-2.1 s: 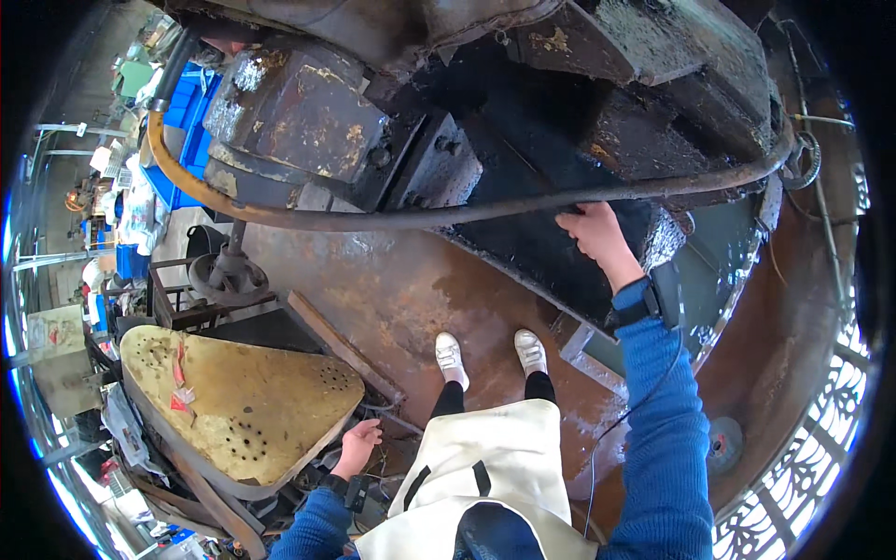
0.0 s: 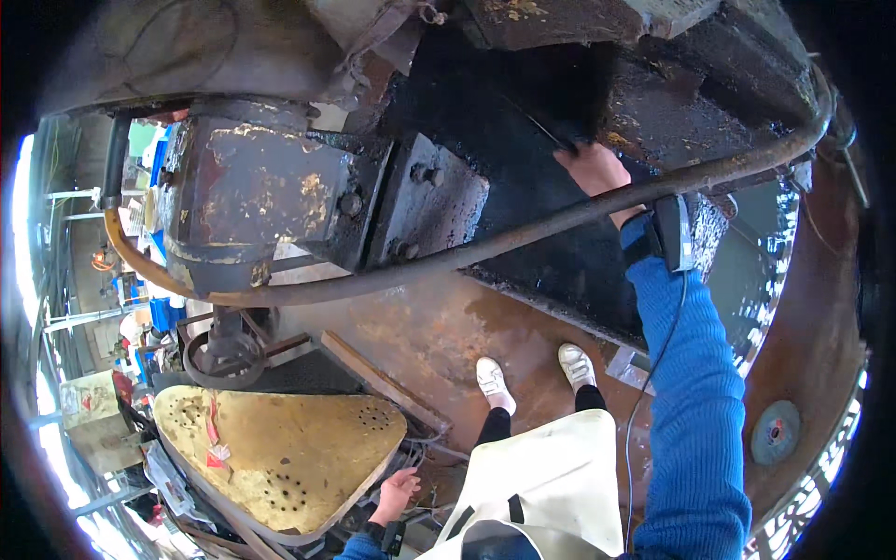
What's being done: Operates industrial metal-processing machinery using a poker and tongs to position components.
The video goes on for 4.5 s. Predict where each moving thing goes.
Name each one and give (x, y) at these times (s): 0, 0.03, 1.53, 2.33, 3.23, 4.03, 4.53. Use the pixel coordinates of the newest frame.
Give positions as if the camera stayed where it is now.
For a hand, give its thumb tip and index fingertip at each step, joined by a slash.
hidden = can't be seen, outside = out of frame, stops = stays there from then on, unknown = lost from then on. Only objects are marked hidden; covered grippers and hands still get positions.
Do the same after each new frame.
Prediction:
long-handled dark metal shovel: (532, 122) (528, 120) (550, 129) (539, 132) (677, 390) hidden hidden
left hand: (413, 481)/(415, 472) (412, 481)/(414, 472) (410, 479)/(411, 470) (400, 467)/(400, 457) (372, 407)/(379, 391) (320, 391)/(324, 382) (294, 418)/(301, 400)
right hand: (559, 155)/(576, 157) (557, 154)/(574, 157) (568, 175)/(583, 176) (559, 179)/(574, 182) (642, 521)/(646, 511) unknown

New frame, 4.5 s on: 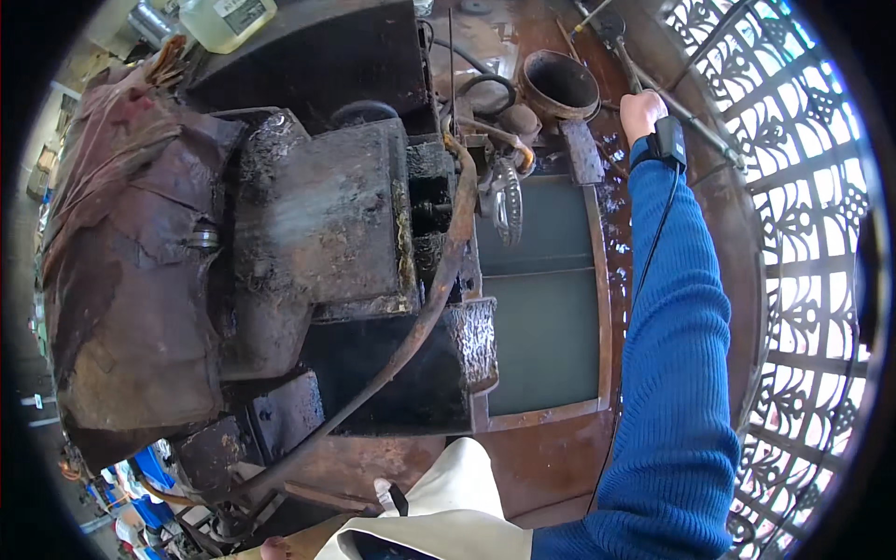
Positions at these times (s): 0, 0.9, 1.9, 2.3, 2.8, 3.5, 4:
long-handled dark metal shovel: (623, 56) (571, 95) (551, 398) (441, 449) (350, 405) (283, 328) (312, 363)
left hand: (290, 547)/(287, 535) outside/(292, 551) (308, 508)/(307, 506) (307, 527)/(308, 520) (336, 550)/(335, 544) (344, 555)/(343, 548) (346, 548)/(345, 541)
right hand: (630, 99)/(634, 100) (566, 133)/(566, 133) (532, 504)/(535, 492) (484, 536)/(487, 529) (400, 462)/(405, 443) (320, 359)/(305, 337) (389, 410)/(366, 386)

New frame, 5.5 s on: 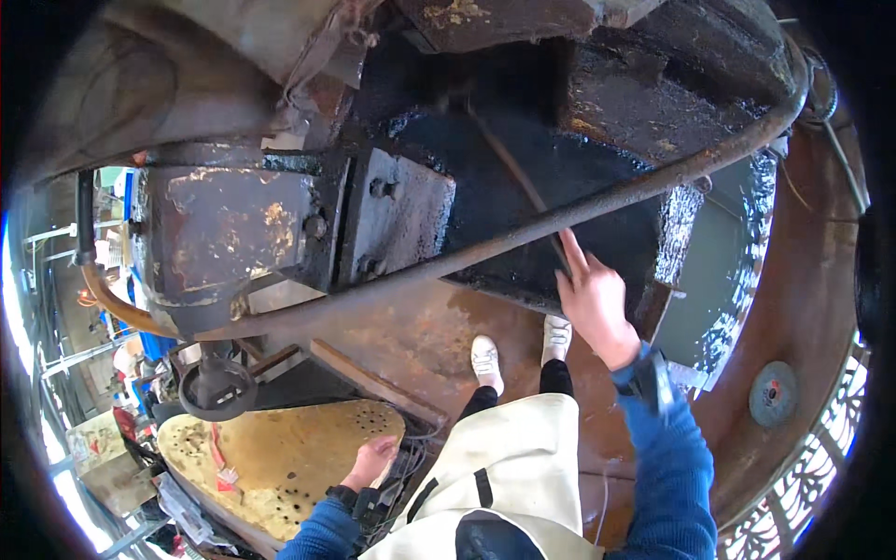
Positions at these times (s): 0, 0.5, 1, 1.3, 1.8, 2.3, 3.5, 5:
long-handled dark metal shovel: (507, 158) (534, 206) (550, 200) (581, 303) (706, 324) (718, 297) (502, 137) (599, 244)
left hand: (394, 452)/(395, 441) (386, 453)/(388, 443) (387, 453)/(389, 444) (381, 444)/(384, 435) (393, 433)/(396, 423) (405, 435)/(408, 424) (396, 440)/(397, 431) (404, 453)/(405, 441)
right hand: (567, 272)/(566, 222) (562, 326)/(585, 287) (568, 314)/(596, 276) (604, 425)/(627, 386) (742, 460)/(728, 456) (787, 363)/(784, 379) (588, 156)/(602, 173) (678, 346)/(676, 362)

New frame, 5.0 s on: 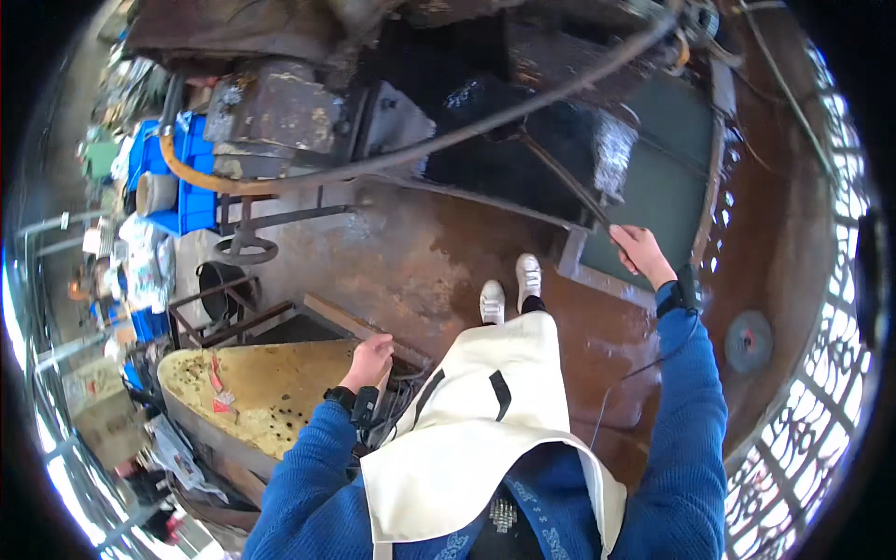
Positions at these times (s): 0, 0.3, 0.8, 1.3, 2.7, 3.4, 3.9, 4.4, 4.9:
long-handled dark metal shovel: (540, 153) (588, 206) (740, 242) (818, 188) (765, 75) (719, 218) (686, 217) (668, 209) (632, 209)
left hand: (390, 350)/(391, 340) (398, 365)/(397, 355) (489, 408)/(488, 395) (532, 372)/(529, 361) (652, 443)/(655, 439) (592, 427)/(590, 421) (609, 425)/(605, 418) (605, 418)/(599, 411) (607, 417)/(601, 410)
right hand: (616, 229)/(619, 247) (646, 300)/(641, 314) (749, 334)/(739, 347) (822, 250)/(819, 267) (787, 96)/(787, 99) (795, 257)/(784, 241) (753, 183)/(727, 161) (743, 218)/(725, 194) (707, 237)/(692, 211)

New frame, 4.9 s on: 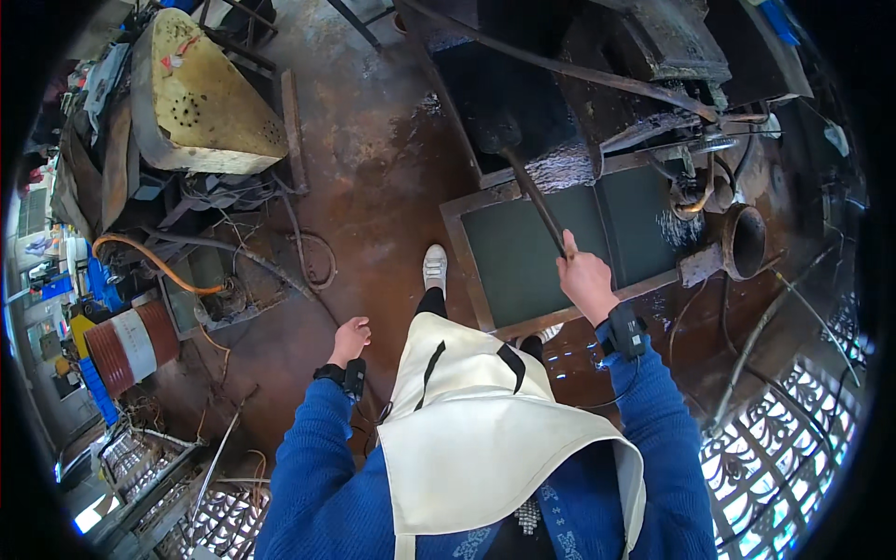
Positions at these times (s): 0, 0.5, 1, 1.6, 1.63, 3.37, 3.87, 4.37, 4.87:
long-handled dark metal shovel: (524, 178) (503, 136) (485, 113) (498, 108) (502, 113) (753, 313) (602, 266) (578, 181) (551, 92)
left hand: (366, 330)/(367, 322) (367, 328)/(368, 320) (345, 334)/(345, 328) (351, 328)/(352, 321) (352, 328)/(353, 320) (433, 323)/(436, 315) (403, 312)/(405, 302) (372, 337)/(374, 328) (367, 331)/(369, 324)
right hand: (563, 262)/(569, 234) (532, 206)/(540, 181) (512, 183)/(520, 163) (526, 203)/(536, 182) (530, 210)/(540, 188) (743, 339)/(741, 339) (627, 390)/(627, 365) (603, 267)/(610, 249) (582, 173)/(585, 161)

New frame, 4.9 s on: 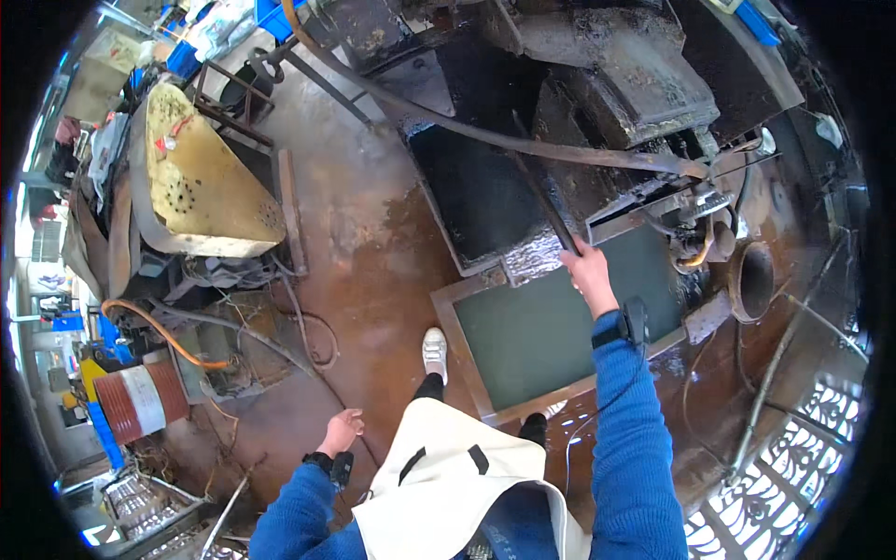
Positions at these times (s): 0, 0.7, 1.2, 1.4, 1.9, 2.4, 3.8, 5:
long-handled dark metal shovel: (526, 171) (481, 114) (479, 106) (479, 102) (513, 160) (579, 315) (760, 356) (501, 298)
left hand: (360, 423)/(361, 415) (318, 411)/(319, 404) (303, 412)/(305, 408) (306, 417)/(307, 411) (339, 419)/(340, 410) (391, 408)/(398, 398) (441, 420)/(444, 410) (374, 423)/(377, 413)
right hand: (564, 258)/(569, 242) (497, 156)/(508, 148) (494, 157)/(500, 146) (493, 150)/(502, 144) (537, 237)/(551, 223) (597, 426)/(608, 408) (758, 384)/(754, 386) (590, 363)/(588, 334)

